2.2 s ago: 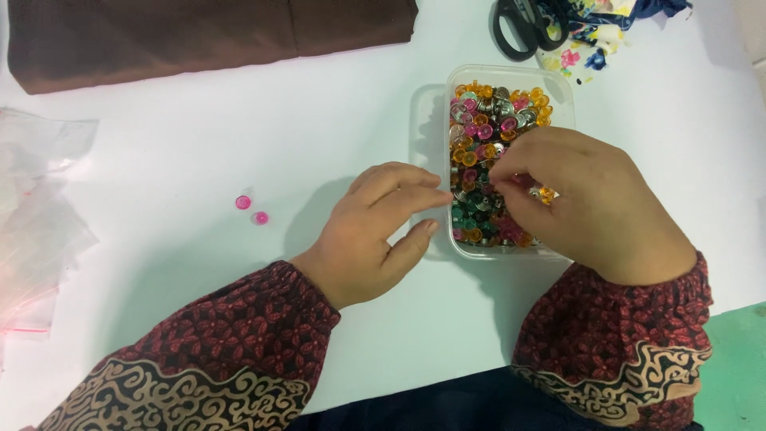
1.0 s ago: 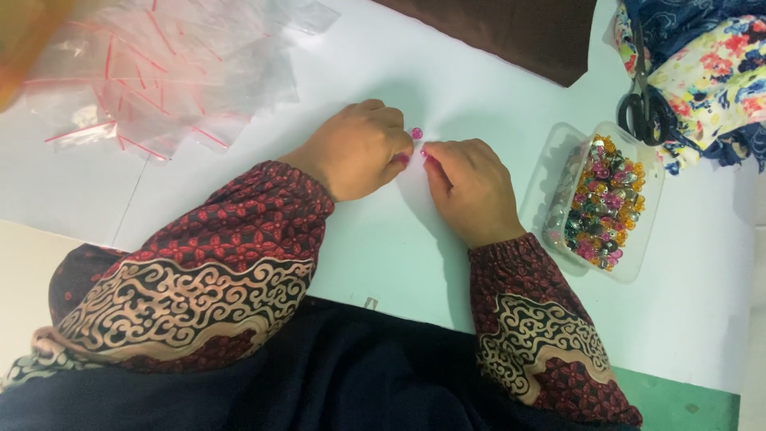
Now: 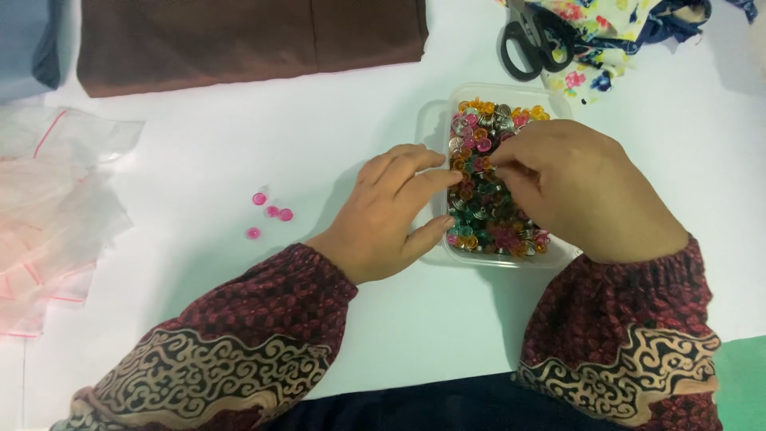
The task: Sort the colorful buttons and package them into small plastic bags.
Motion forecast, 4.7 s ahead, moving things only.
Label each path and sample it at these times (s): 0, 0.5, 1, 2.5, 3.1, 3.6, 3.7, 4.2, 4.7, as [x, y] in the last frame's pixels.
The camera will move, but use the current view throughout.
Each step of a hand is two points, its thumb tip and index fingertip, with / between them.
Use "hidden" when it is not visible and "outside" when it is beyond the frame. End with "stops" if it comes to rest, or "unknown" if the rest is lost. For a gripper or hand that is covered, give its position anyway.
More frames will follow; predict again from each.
left hand: [447, 219]/[456, 178] [450, 224]/[460, 188] [448, 215]/[456, 208] stops
right hand: [501, 168]/[489, 165] [471, 181]/[478, 197] [454, 229]/[438, 173] [458, 230]/[490, 237] [460, 237]/[493, 246] [465, 227]/[491, 237] [467, 226]/[489, 239] [462, 225]/[485, 234] [465, 219]/[493, 227]

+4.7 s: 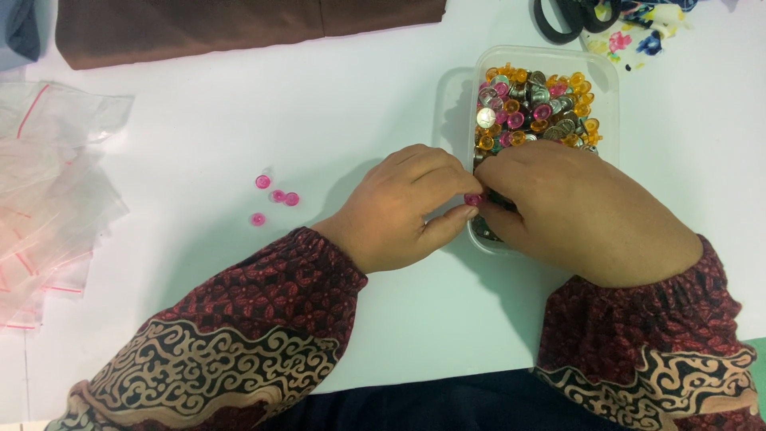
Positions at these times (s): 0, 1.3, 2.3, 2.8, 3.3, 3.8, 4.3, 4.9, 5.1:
pink translucent button: [473, 199] [472, 200] [450, 179] [452, 182] stops
left hand: [472, 205]/[477, 196] [471, 207]/[478, 196] [447, 182]/[452, 177] [448, 187]/[453, 182] [451, 190]/[455, 185] [453, 196]/[456, 188] [452, 193]/[457, 189] [453, 189]/[457, 181] [454, 190]/[457, 181]
right hand: [486, 205]/[518, 215] [485, 204]/[508, 215] [533, 164]/[507, 148] [536, 174]/[516, 175] [532, 166]/[513, 148] [535, 144]/[523, 130] [535, 159]/[516, 152] [505, 156]/[507, 150] [507, 150]/[503, 143]

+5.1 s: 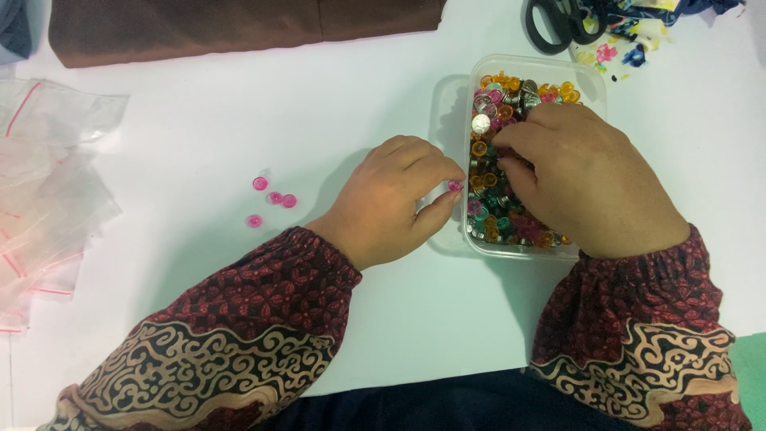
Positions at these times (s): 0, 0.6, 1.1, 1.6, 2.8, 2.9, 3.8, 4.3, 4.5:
right hand: [505, 153]/[501, 147] [499, 164]/[512, 162] [510, 155]/[517, 165] [520, 153]/[500, 145] [532, 140]/[527, 121] [549, 130]/[543, 110] [545, 138]/[532, 116] [526, 149]/[516, 130] [514, 158]/[506, 139]

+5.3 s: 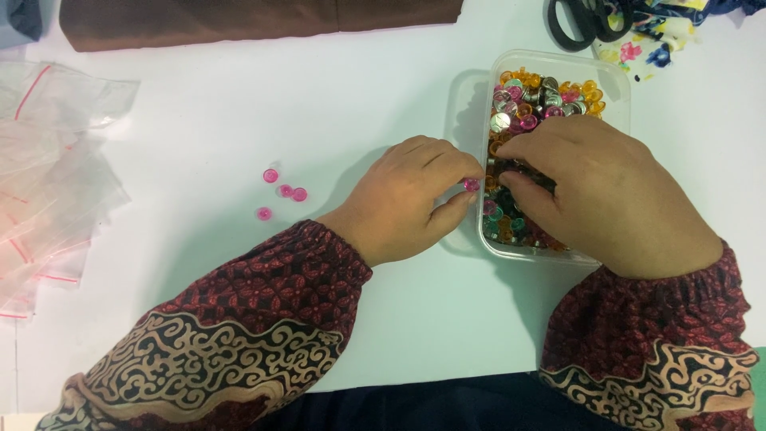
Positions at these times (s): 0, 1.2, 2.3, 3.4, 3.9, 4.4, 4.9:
pink translucent button: [490, 207] [490, 207] [490, 207] [490, 207] [490, 207] [490, 201] [493, 191]
right hand: [512, 176]/[498, 155] [509, 179]/[495, 160] [502, 187]/[495, 167] [513, 186]/[495, 168] [508, 223]/[493, 210] [498, 207]/[499, 204] [510, 197]/[504, 199]

